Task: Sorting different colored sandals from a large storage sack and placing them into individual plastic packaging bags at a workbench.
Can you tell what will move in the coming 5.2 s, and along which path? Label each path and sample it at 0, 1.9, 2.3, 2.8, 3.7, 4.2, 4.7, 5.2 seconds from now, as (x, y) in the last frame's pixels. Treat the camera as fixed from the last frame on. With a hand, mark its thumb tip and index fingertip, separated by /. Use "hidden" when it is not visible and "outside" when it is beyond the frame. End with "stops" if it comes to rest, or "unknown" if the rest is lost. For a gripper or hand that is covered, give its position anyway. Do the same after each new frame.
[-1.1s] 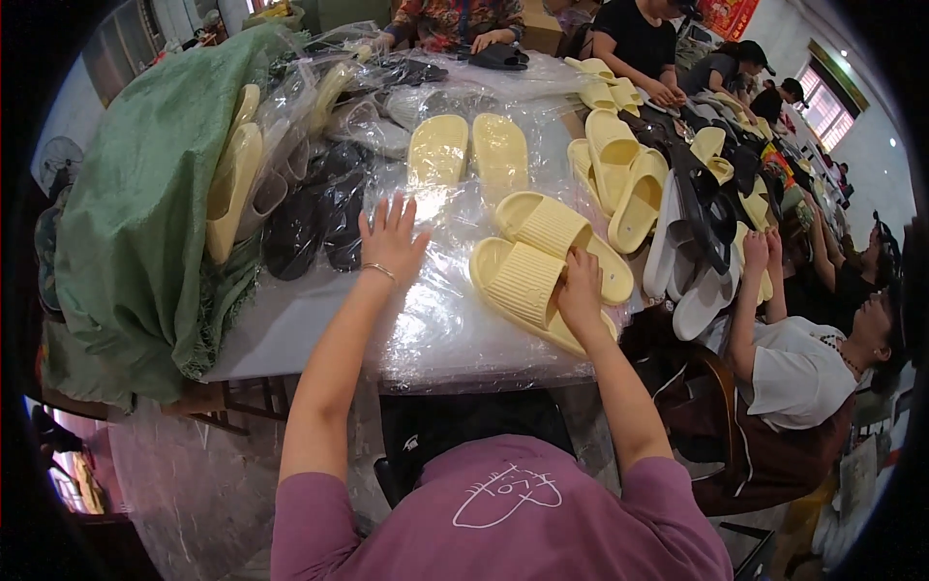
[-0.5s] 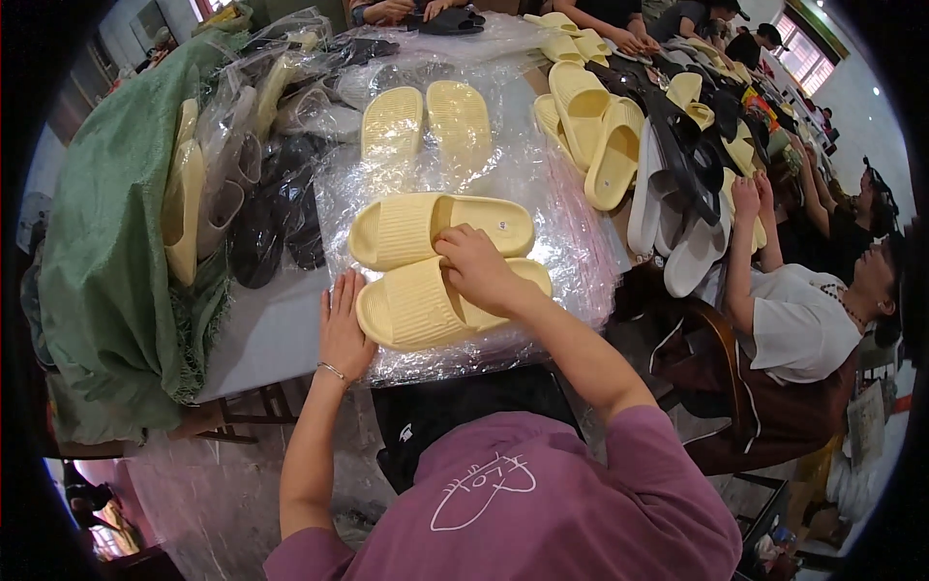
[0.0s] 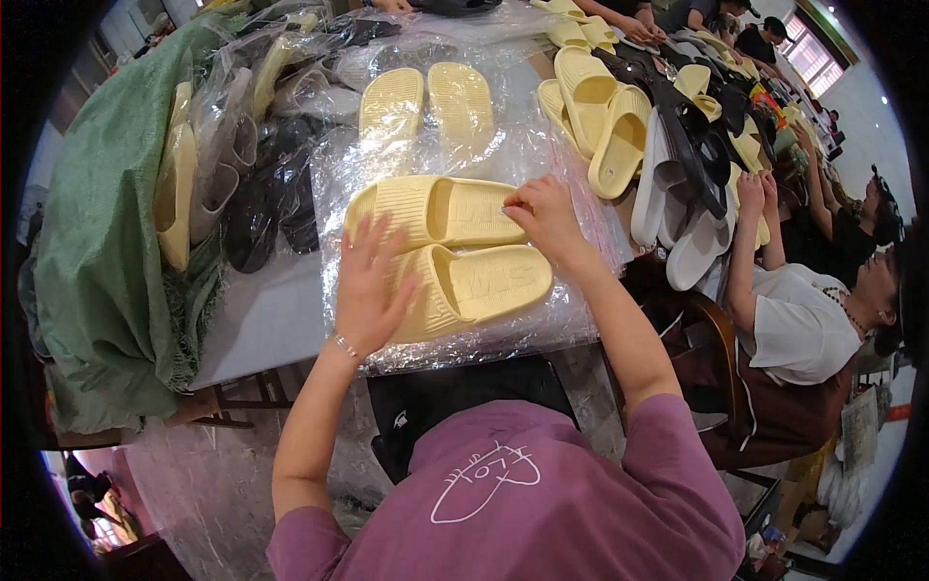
pair of yellow sandals: (450, 253) (450, 253) (450, 253) (554, 154) (637, 105) (631, 95) stops
pair of yellow sandals: (427, 113) (427, 113) (427, 113) (427, 113) (427, 113) (443, 125) (454, 15) (428, 190)
clear plastic bag: (427, 131) (427, 131) (427, 131) (427, 131) (427, 131) (443, 143) outside (516, 248)
left hand: (406, 273)/(400, 232) (421, 278)/(423, 251) (353, 291)/(342, 255) (373, 303)/(350, 267) (373, 249)/(354, 216) (404, 121)/(377, 131) (417, 16)/outside (356, 206)/(367, 168)
right hand: (513, 210)/(513, 208) (628, 253)/(630, 256) (547, 260)/(552, 249) (572, 161)/(572, 144) (654, 91)/(658, 93) (461, 286)/(454, 232) (453, 288)/(447, 236) (519, 163)/(475, 159)

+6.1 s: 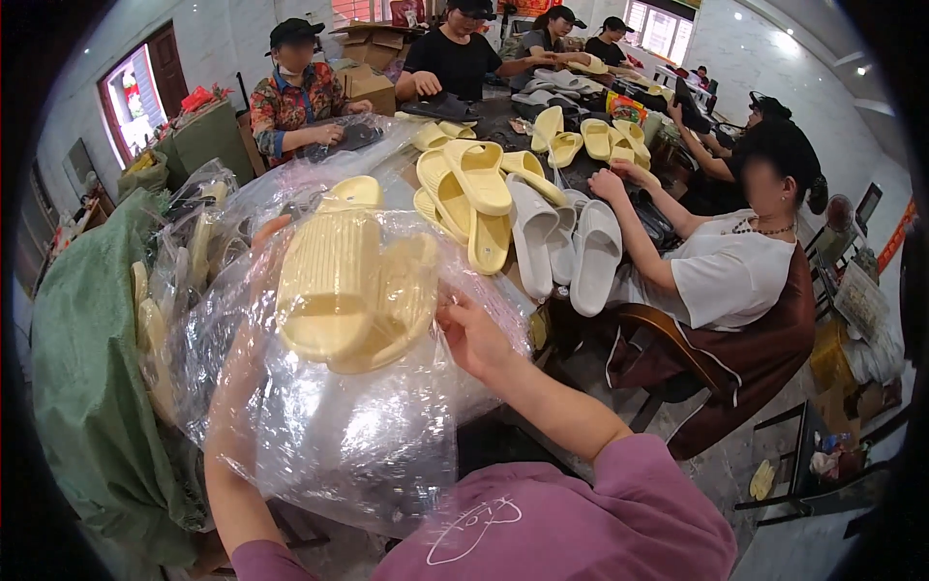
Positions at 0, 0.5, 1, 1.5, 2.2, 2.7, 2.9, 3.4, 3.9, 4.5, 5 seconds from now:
pair of yellow sandals: (356, 279) (391, 353) (380, 368) (514, 244) (389, 365) (432, 318) (398, 310) (402, 313) (558, 178) (543, 186) (543, 186)
clear plastic bag: (348, 363) (336, 413) (330, 419) (367, 375) (371, 354) stops
left hand: (298, 243)/(284, 211) (205, 347)/(212, 330) (277, 457)/(242, 438) (277, 378)/(267, 352) (350, 430)/(319, 402) (293, 330)/(281, 314) (281, 345)/(262, 318) (311, 366)/(282, 343) (305, 430)/(265, 412) (299, 430)/(271, 418) (295, 386)/(265, 388)
right hand: (442, 308)/(433, 281) (474, 323)/(472, 313) (396, 347)/(377, 327) (534, 226)/(527, 205) (397, 360)/(384, 343) (446, 306)/(437, 290) (417, 299)/(405, 284) (390, 316)/(392, 301) (567, 167)/(568, 167) (513, 272)/(515, 249) (485, 194)/(497, 170)

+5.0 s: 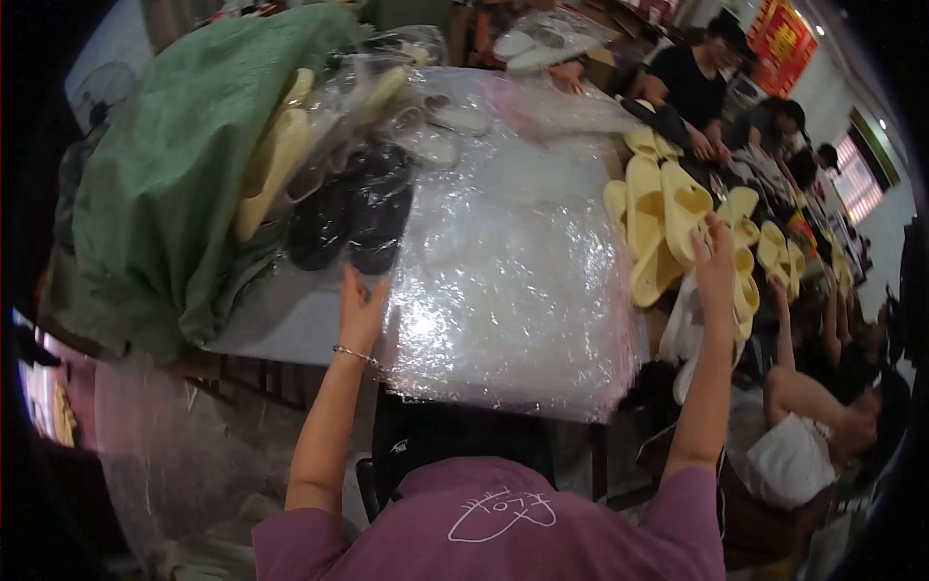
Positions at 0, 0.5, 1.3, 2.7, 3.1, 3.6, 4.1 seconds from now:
pair of black sandals: (353, 211) (346, 205) (410, 193) (519, 302) (667, 307) (499, 313) (561, 313)
clear plastic bag: (356, 199) (348, 194) (409, 184) (493, 295) (499, 299) stops
left hand: (389, 284)/(356, 264) (316, 222)/(334, 214) (336, 241)/(350, 225) (414, 310)/(395, 275) (425, 305)/(401, 264) (437, 308)/(436, 270) (414, 245)/(396, 212)
right hand: (686, 243)/(705, 229) (504, 420)/(479, 358) (504, 387)/(479, 357) (508, 298)/(506, 287) (693, 308)/(692, 289) (487, 291)/(498, 288) (551, 296)/(572, 290)

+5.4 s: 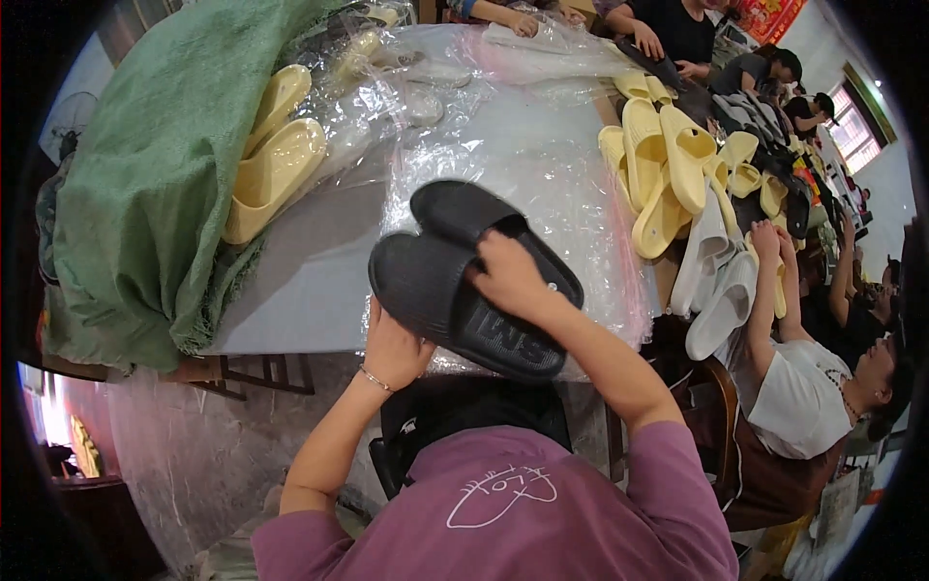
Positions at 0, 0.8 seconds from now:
pair of black sandals: (472, 276) (490, 204)
left hand: (437, 336)/(425, 300) (416, 199)/(406, 170)
right hand: (476, 271)/(485, 252) (482, 175)/(498, 172)

